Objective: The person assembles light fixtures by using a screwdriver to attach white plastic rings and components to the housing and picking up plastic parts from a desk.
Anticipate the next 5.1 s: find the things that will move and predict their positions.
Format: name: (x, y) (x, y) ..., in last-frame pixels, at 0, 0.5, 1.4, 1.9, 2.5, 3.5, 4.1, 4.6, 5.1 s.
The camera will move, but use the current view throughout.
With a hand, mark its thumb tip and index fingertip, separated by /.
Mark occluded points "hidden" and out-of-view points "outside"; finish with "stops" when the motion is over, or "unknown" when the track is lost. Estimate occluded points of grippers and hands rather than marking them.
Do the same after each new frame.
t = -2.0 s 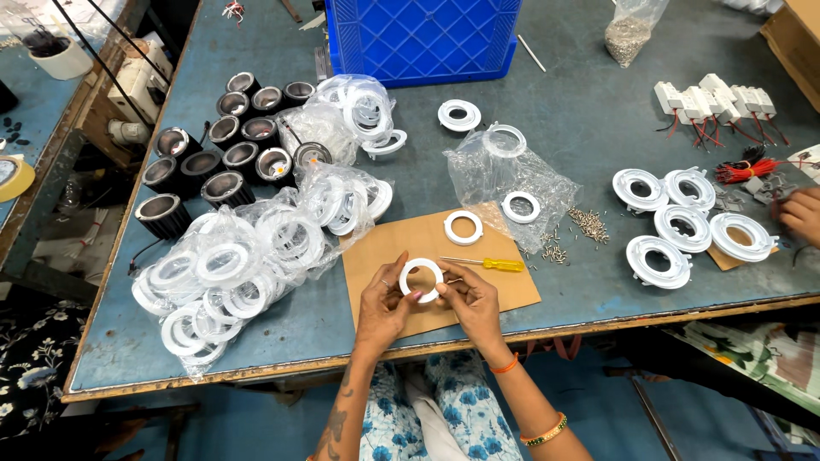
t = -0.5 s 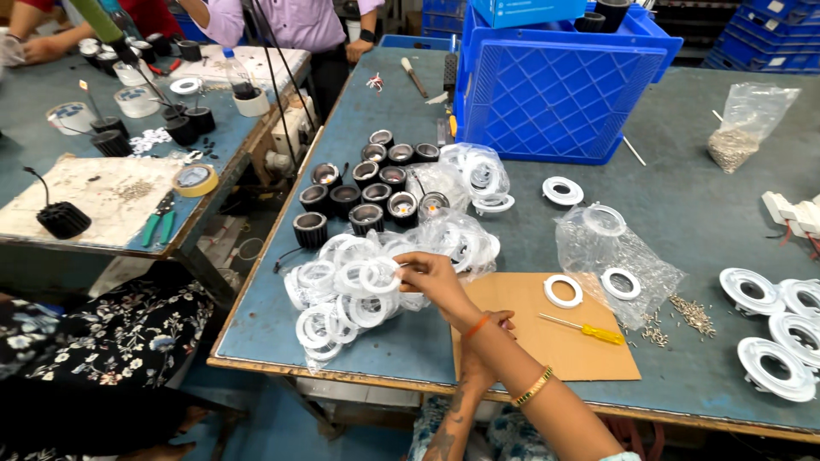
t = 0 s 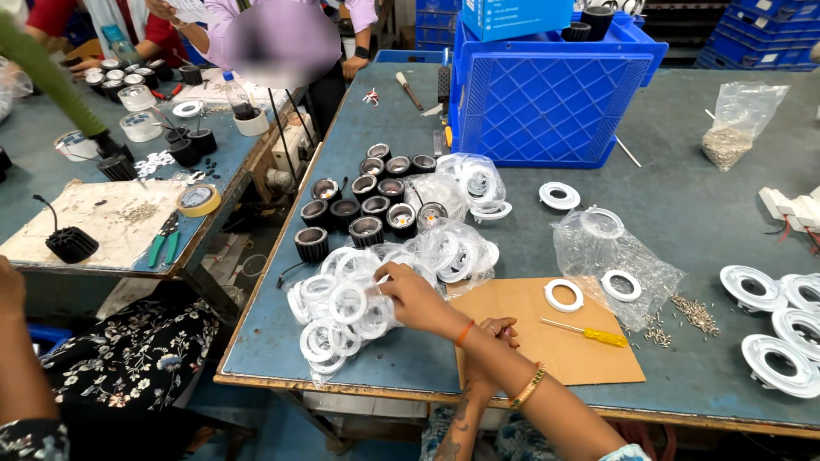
white plastic ring: (621, 284) (621, 284) (632, 274) (551, 339) (541, 341) (545, 344) (548, 343) (554, 345) (555, 347)
left hand: (508, 332)/(515, 322) (507, 334)/(514, 326) (517, 338)/(517, 321) (553, 369)/(546, 312) (554, 370)/(534, 319) (557, 371)/(535, 324) (557, 373)/(536, 320) (564, 380)/(543, 320) (561, 378)/(547, 325)
right hand: (398, 299)/(370, 293) (607, 313)/(588, 302) (626, 296)/(661, 254) (554, 364)/(576, 304) (564, 359)/(560, 325) (558, 358)/(558, 326) (566, 355)/(563, 322) (578, 345)/(566, 327) (583, 346)/(567, 330)

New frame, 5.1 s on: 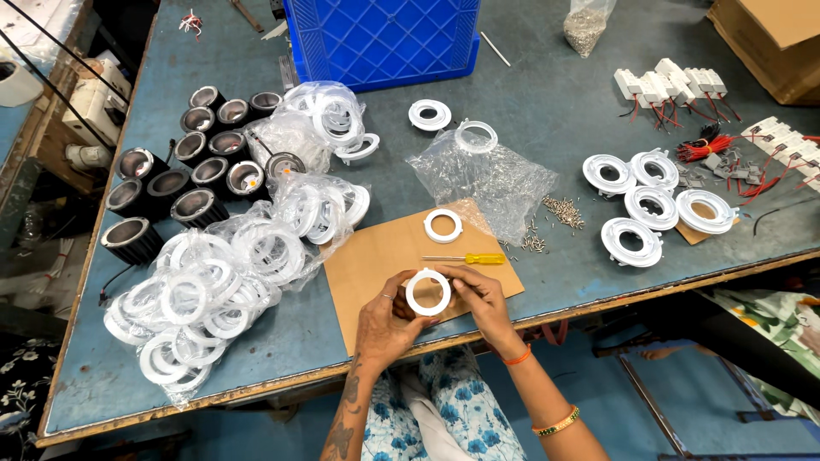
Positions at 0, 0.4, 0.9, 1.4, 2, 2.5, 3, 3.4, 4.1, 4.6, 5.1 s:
white plastic ring: (428, 292) (423, 290) (415, 289) (414, 292) (418, 295) (420, 295) (433, 285) (403, 277) (375, 282) (343, 264) (171, 155)
left hand: (437, 321)/(416, 273) (438, 318)/(407, 273) (429, 317)/(400, 273) (427, 317)/(398, 274) (435, 320)/(402, 279) (436, 321)/(404, 280) (443, 314)/(411, 277) (425, 298)/(385, 272) (392, 299)/(363, 277) (349, 277)/(339, 259) (171, 161)/(194, 162)
right hand: (454, 282)/(439, 270) (447, 288)/(437, 270) (434, 301)/(427, 270) (437, 306)/(430, 275) (441, 306)/(435, 277) (443, 302)/(440, 276) (459, 292)/(454, 265) (462, 283)/(455, 262) (455, 293)/(448, 276) stops

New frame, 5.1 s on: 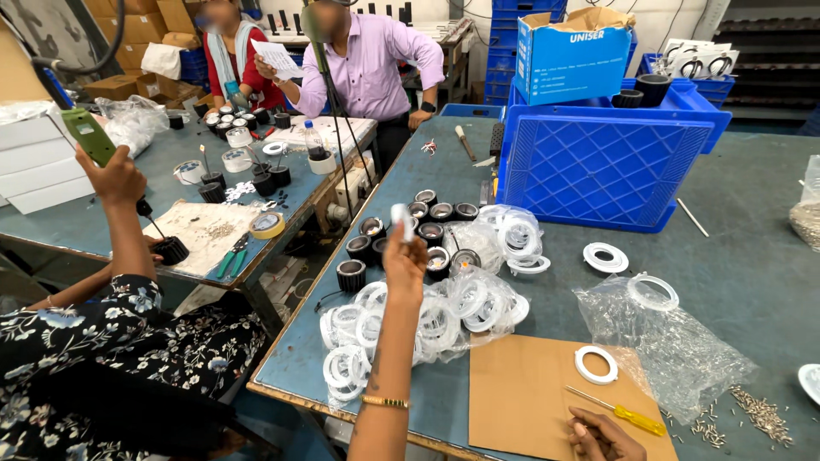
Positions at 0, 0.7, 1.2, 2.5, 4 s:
white plastic ring: (402, 223) (482, 323) (547, 406) (551, 418) (555, 420)
left hand: (401, 227)/(412, 231) outside/(614, 440) (552, 438)/(540, 381) (551, 451)/(547, 393) (555, 448)/(546, 391)
right hand: (578, 423)/(576, 410) (563, 438)/(559, 415) (579, 432)/(577, 415) (572, 429)/(569, 413) (578, 432)/(579, 413)

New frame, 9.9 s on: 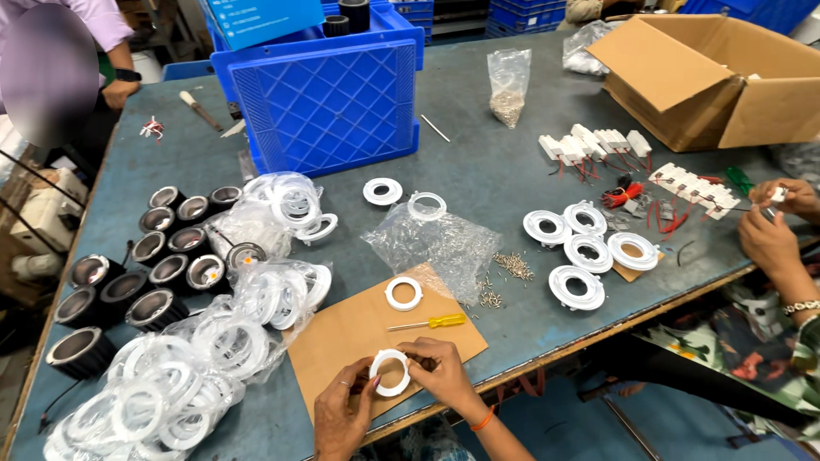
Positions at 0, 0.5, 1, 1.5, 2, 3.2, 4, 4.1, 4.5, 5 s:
white plastic ring: (389, 373) (385, 378) (364, 368) (360, 368) (365, 365) (340, 358) (341, 350) stops
white plastic ring: (404, 293) (404, 293) (404, 293) (404, 293) (404, 293) (386, 317) (364, 359) (364, 359) (361, 357) (371, 363)
left hand: (377, 379)/(369, 360) (366, 380)/(359, 361) (349, 364)/(339, 344) (344, 376)/(334, 358) (350, 373)/(343, 358) (360, 373)/(327, 347) (378, 387)/(343, 342) (379, 388)/(343, 342) (379, 386)/(337, 343) (387, 394)/(348, 347)
right hand: (406, 364)/(397, 349) (402, 351)/(396, 350) (405, 343)/(408, 350) (396, 364)/(407, 373) (405, 376)/(399, 352) (403, 345)/(387, 332) (351, 410)/(336, 363) (351, 408)/(338, 355) (406, 365)/(402, 345) (383, 351)/(390, 327)

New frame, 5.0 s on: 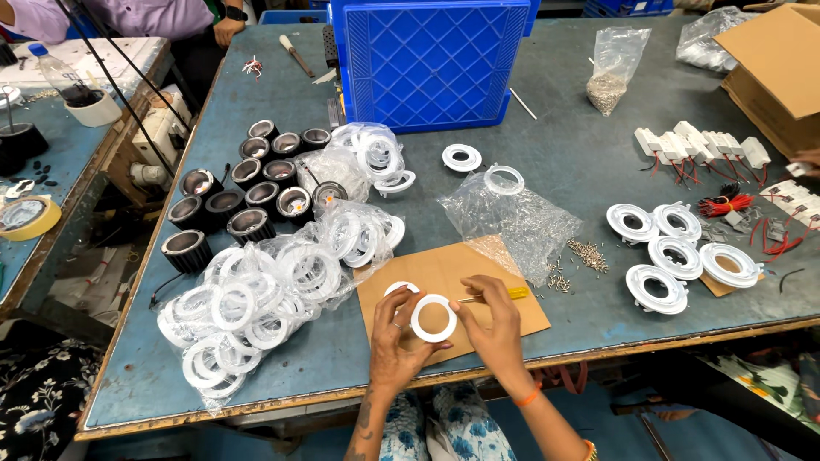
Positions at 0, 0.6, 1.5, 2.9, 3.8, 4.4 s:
white plastic ring: (433, 318) (426, 313) (393, 297) (491, 310) (488, 311) (495, 316)
left hand: (450, 346)/(423, 293) (435, 333)/(415, 291) (416, 314)/(374, 282) (486, 343)/(457, 288) (481, 342)/(460, 299) (484, 342)/(464, 301)
right hand: (455, 305)/(465, 284) (421, 331)/(435, 299) (505, 295)/(506, 284) (524, 300)/(525, 288) (520, 302)/(524, 289) (501, 313)/(496, 300)

